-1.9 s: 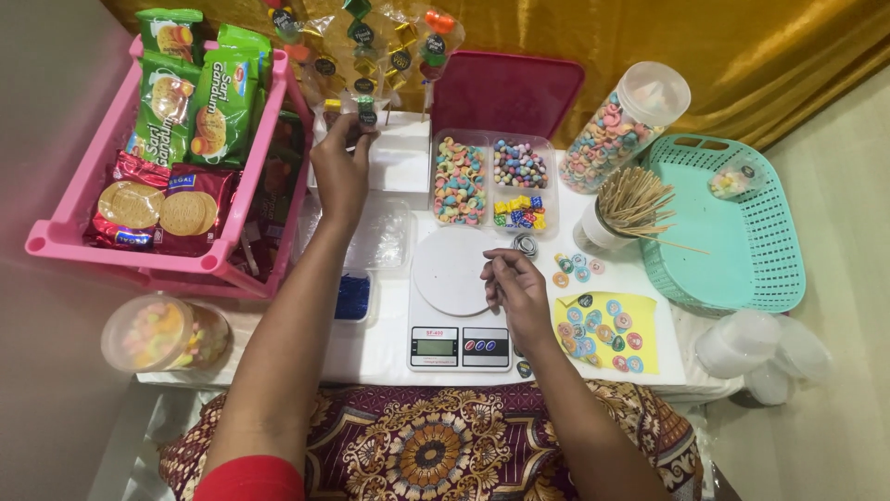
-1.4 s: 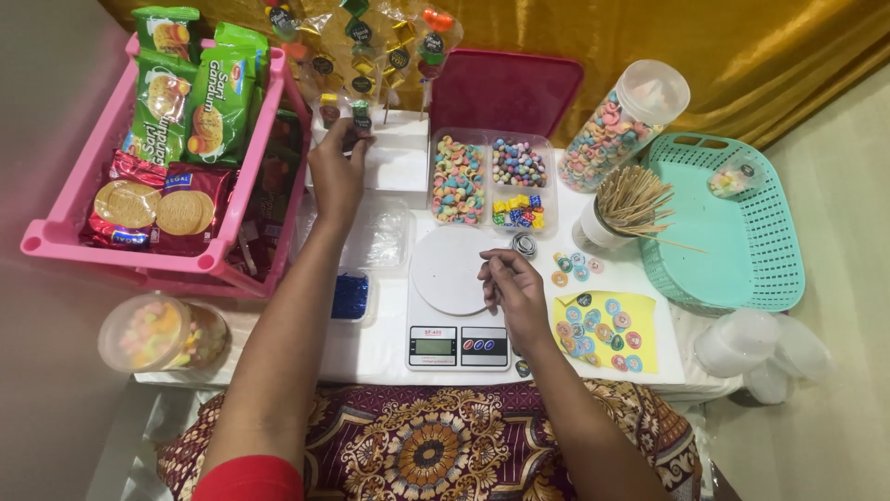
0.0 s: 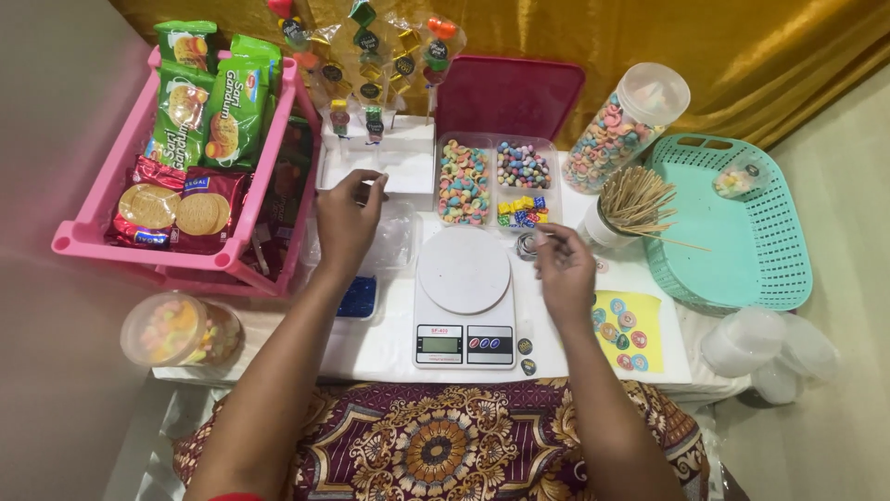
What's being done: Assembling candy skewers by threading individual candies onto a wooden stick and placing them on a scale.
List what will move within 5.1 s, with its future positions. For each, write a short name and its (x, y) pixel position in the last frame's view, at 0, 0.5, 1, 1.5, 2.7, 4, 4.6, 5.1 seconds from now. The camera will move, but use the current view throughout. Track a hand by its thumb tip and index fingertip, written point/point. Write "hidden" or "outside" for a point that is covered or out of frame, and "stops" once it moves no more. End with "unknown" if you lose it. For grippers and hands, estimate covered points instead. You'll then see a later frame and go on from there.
wooden skewer stick: hidden hidden hidden (660, 217) (608, 198) (527, 235) (500, 254) (490, 248)
yellow cube candy: hidden hidden hidden hidden (504, 219) (481, 205) (480, 195) (476, 195)
left hand: (384, 180)/(383, 179) (411, 194)/(409, 190) (418, 202)/(419, 199) (418, 207)/(419, 202) (495, 226)/(504, 215) (478, 220)/(479, 198) (474, 203)/(475, 188) (475, 200)/(472, 185)
right hand: (543, 237)/(537, 227) (648, 235)/(677, 222) (653, 216)/(658, 208) (688, 224)/(695, 215) (592, 244)/(580, 233) (534, 259)/(517, 251) (509, 282)/(492, 271) (502, 286)/(484, 276)

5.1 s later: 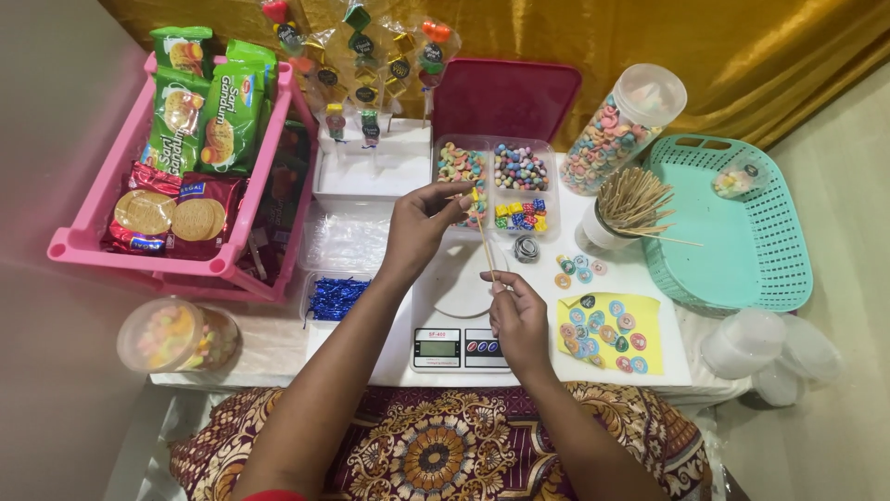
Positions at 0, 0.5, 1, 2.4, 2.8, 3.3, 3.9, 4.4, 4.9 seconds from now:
wooden skewer stick: (487, 250) (487, 251) (486, 250) (490, 250) (492, 249) (496, 248) (512, 245) (518, 243) (502, 248)
yellow cube candy: (473, 198) (476, 200) (479, 201) (482, 212) (490, 234) (495, 236) (512, 234) (518, 230) (501, 235)
left hand: (471, 203)/(468, 188) (474, 206)/(471, 191) (473, 210)/(472, 195) (482, 222)/(473, 198) (489, 245)/(479, 215) (495, 244)/(485, 219) (520, 216)/(527, 216) (517, 222)/(526, 216) (470, 224)/(480, 202)
right hand: (499, 289)/(481, 279) (500, 289)/(482, 280) (500, 290)/(482, 282) (501, 289)/(485, 279) (503, 287)/(487, 278) (503, 286)/(488, 277) (516, 283)/(501, 272) (521, 280)/(506, 268) (509, 283)/(493, 273)

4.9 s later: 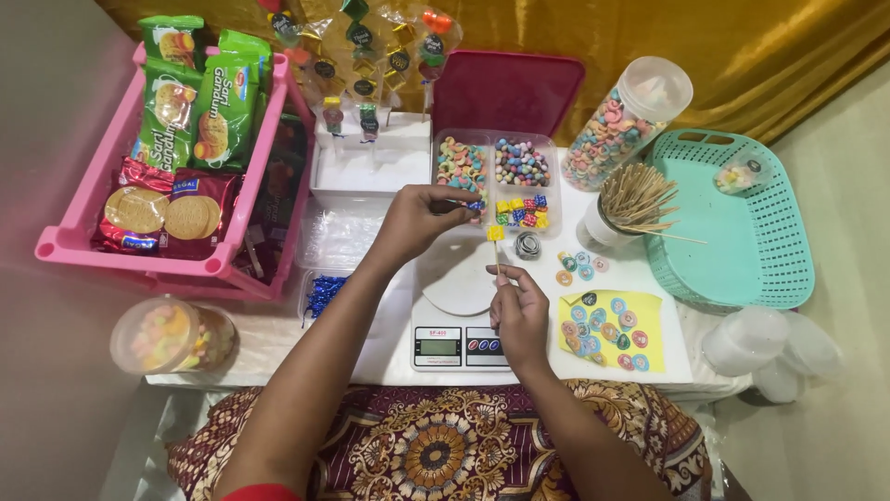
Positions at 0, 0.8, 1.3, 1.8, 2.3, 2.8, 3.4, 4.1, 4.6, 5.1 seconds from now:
blue cube candy: (476, 205) (467, 198) (467, 199) (476, 208) (478, 213) (482, 223) (484, 221) (497, 217) (494, 220) (476, 226)
left hand: (464, 221)/(473, 199) (465, 207)/(469, 182) (469, 214)/(467, 190) (468, 214)/(470, 197) (473, 218)/(461, 171) (479, 227)/(478, 193) (472, 219)/(483, 213) (496, 207)/(507, 209) (484, 194)/(485, 186) (465, 194)/(467, 187)

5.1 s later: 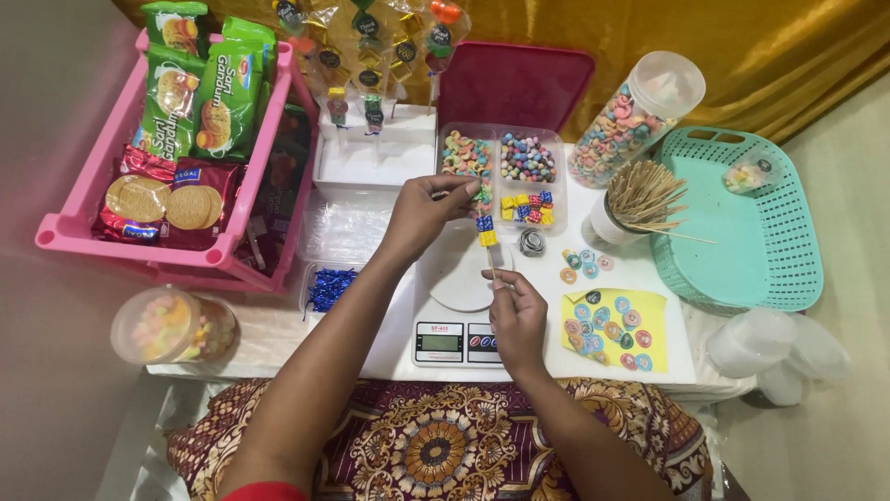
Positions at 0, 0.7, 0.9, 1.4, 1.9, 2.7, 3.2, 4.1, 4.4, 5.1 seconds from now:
wooden skewer stick: (489, 248) (493, 248) (492, 248) (494, 247) (493, 247) (496, 244) (491, 246) (483, 251) (490, 248) (537, 240)
yellow cube candy: (488, 238) (492, 235) (490, 237) (493, 236) (491, 236) (495, 233) (490, 233) (478, 240) (487, 237) (543, 226)
blue cube candy: (484, 223) (489, 220) (488, 220) (490, 221) (490, 221) (492, 218) (487, 218) (474, 226) (485, 221) (546, 210)
green cube candy: (481, 191) (485, 202) (484, 202) (488, 204) (488, 204) (490, 202) (485, 202) (469, 211) (481, 206) (549, 195)
small clear plastic bag: hidden hidden hidden hidden hidden hidden (359, 216) (459, 239) (465, 234) (480, 255)
left hand: (474, 190)/(476, 183) (485, 208)/(484, 197) (483, 208)/(480, 191) (476, 187)/(483, 195) (477, 188)/(482, 176) (351, 208)/(369, 223) (353, 197)/(366, 198) (455, 248)/(463, 245) (465, 243)/(469, 223) (469, 264)/(461, 256)
right hand: (499, 287)/(481, 277) (499, 285)/(483, 274) (497, 284)/(483, 274) (500, 284)/(485, 272) (501, 283)/(484, 272) (503, 280)/(488, 269) (500, 281)/(486, 270) (495, 276)/(480, 271) (498, 275)/(487, 270) (533, 268)/(522, 258)

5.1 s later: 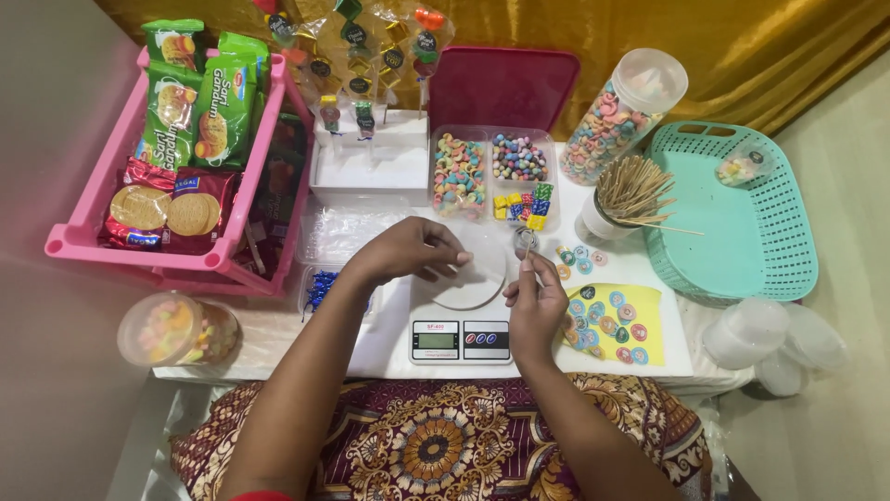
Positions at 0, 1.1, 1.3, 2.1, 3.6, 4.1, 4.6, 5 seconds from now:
wooden skewer stick: (531, 237) (504, 243) (493, 246) (474, 255) (486, 236) (488, 236) stops
yellow cube candy: (537, 223) (505, 231) (493, 235) (470, 243) (482, 218) (485, 218) (486, 217) (492, 212)
blue cube candy: (540, 207) (505, 215) (493, 219) (465, 229) (479, 202) (483, 203) (483, 202) (489, 197)
green cube candy: (542, 192) (505, 200) (491, 204) (461, 215) (477, 187) (481, 186) stops
small clear plastic bag: (476, 253) (460, 163) (459, 175) (452, 170) (479, 197) (485, 203) (488, 205) (492, 207)
left hand: (465, 261)/(457, 254) (470, 207)/(467, 203) (452, 192)/(448, 190) (442, 183)/(439, 182) (488, 236)/(479, 223) (487, 234)/(482, 223) (487, 234)/(483, 224) (498, 251)/(497, 237)
right hand: (528, 265)/(518, 255) (507, 269)/(492, 260) (498, 276)/(485, 268) (484, 282)/(470, 273) (498, 276)/(485, 271) stops

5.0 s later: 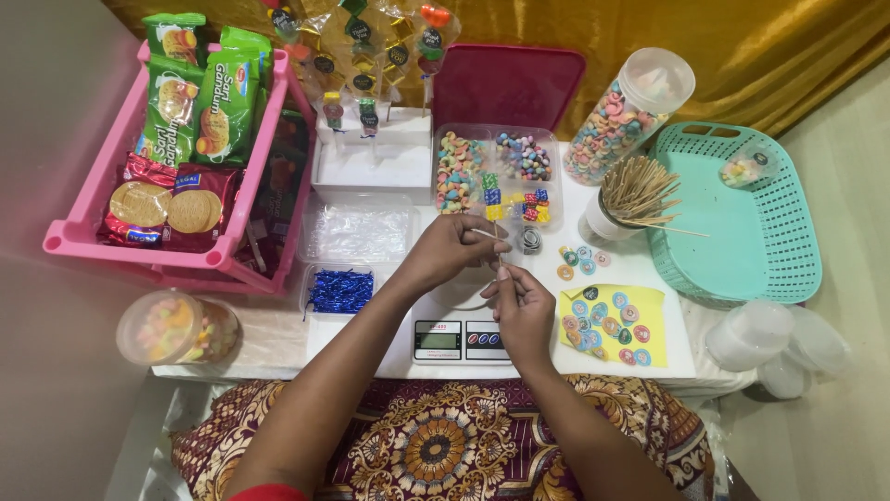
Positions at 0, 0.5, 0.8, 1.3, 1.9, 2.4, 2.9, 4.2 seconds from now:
wooden skewer stick: (496, 232) (493, 231) (493, 228) (496, 226) (496, 232) (490, 245) (489, 251) (508, 264)
yellow cube candy: (495, 212) (491, 210) (491, 204) (494, 201) (498, 211) (488, 225) (486, 231) (506, 246)
blue cube candy: (492, 196) (488, 195) (488, 189) (492, 185) (496, 195) (486, 209) (483, 213) (505, 230)
green cube candy: (489, 181) (485, 179) (486, 174) (490, 170) (496, 180) (485, 192) (480, 197) (502, 213)
small clear plastic bag: (495, 206) (492, 210) (492, 207) (496, 205) (498, 206) (487, 214) (485, 219) (505, 230)
left hand: (501, 250)/(500, 236) (497, 230)/(494, 228) (494, 230)/(493, 227) (499, 232)/(499, 229) (498, 242)/(495, 237) (495, 247)/(514, 204) (481, 256)/(517, 215) (501, 262)/(500, 240)
right hand: (504, 272)/(491, 269) (503, 270)/(491, 269) (501, 274)/(487, 278) (505, 272)/(489, 279) (501, 263)/(497, 257) (490, 275)/(485, 280) (492, 284)/(488, 287) (515, 270)/(526, 266)

